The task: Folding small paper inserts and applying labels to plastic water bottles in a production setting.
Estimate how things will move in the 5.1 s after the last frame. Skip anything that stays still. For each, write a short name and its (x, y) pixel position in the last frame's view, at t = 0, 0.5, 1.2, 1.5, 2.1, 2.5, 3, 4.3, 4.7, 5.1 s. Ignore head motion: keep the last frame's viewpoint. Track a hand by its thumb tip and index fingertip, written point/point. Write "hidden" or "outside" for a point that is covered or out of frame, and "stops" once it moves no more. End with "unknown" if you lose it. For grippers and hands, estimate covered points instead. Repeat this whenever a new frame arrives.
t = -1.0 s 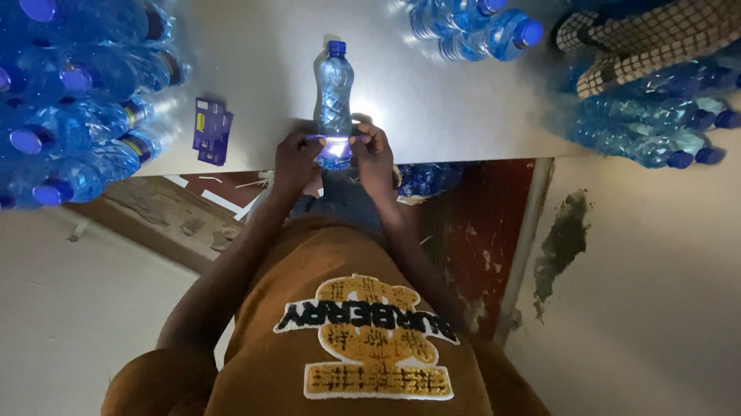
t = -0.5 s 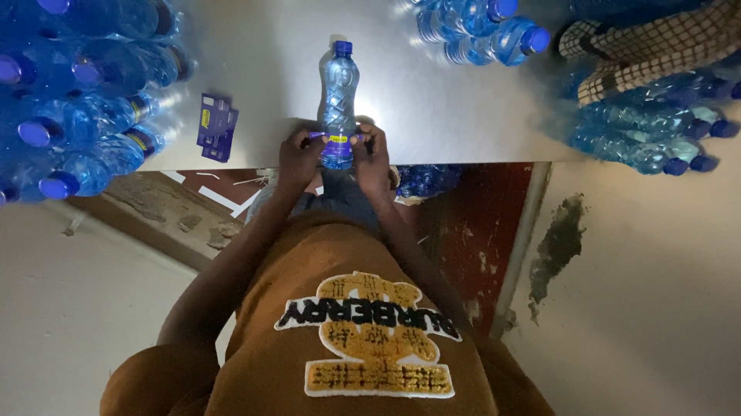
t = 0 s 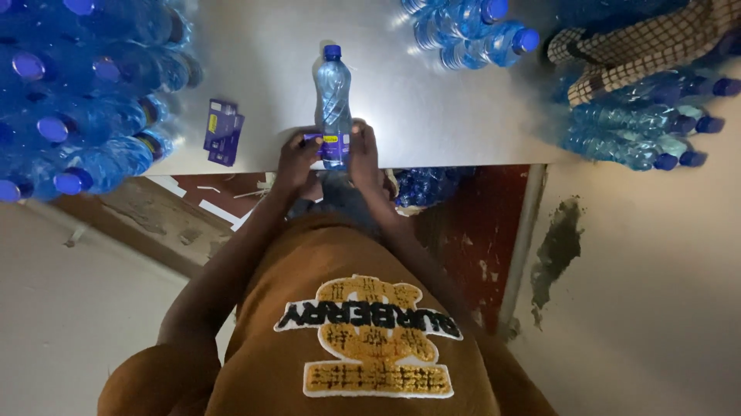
clear blue water bottle with blue cap: (333, 107) (331, 111) (327, 115) (320, 114) (181, 131) (150, 103) (164, 103) stops
purple and yellow bottle label: (220, 125) (220, 125) (220, 125) (220, 125) (220, 125) (219, 110) (202, 134) (277, 171) (273, 191) (285, 202)
left hand: (326, 132)/(324, 132) (330, 135)/(321, 125) (324, 139)/(324, 119) (328, 165)/(311, 114) (210, 143)/(159, 122) (170, 109)/(120, 95) (197, 159)/(147, 137) (256, 155)/(274, 156) (267, 179)/(267, 169) (282, 194)/(278, 178)
right hand: (355, 128)/(347, 128) (360, 127)/(344, 129) (355, 125)/(323, 136) (355, 123)/(322, 145) (241, 134)/(241, 104) (226, 97)/(227, 76) (229, 121)/(212, 110) (286, 163)/(285, 169) (282, 178)/(283, 175) (290, 184)/(293, 178)

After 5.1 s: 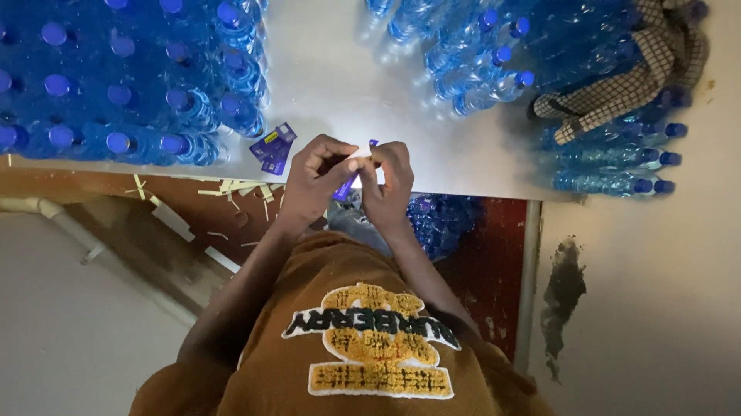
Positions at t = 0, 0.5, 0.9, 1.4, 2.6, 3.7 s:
purple and yellow bottle label: (359, 165) (374, 160) (372, 173) (371, 164) (380, 146) (450, 156)
left hand: (355, 161)/(353, 149) (321, 155)/(320, 162) (372, 159)/(373, 157) (354, 149)/(360, 151) (368, 151)/(374, 152) (457, 114)/(452, 73)
right hand: (359, 158)/(360, 156) (395, 168)/(391, 170) (382, 163)/(379, 159) (382, 168)/(383, 155) (382, 154)/(379, 145) (450, 187)/(449, 182)

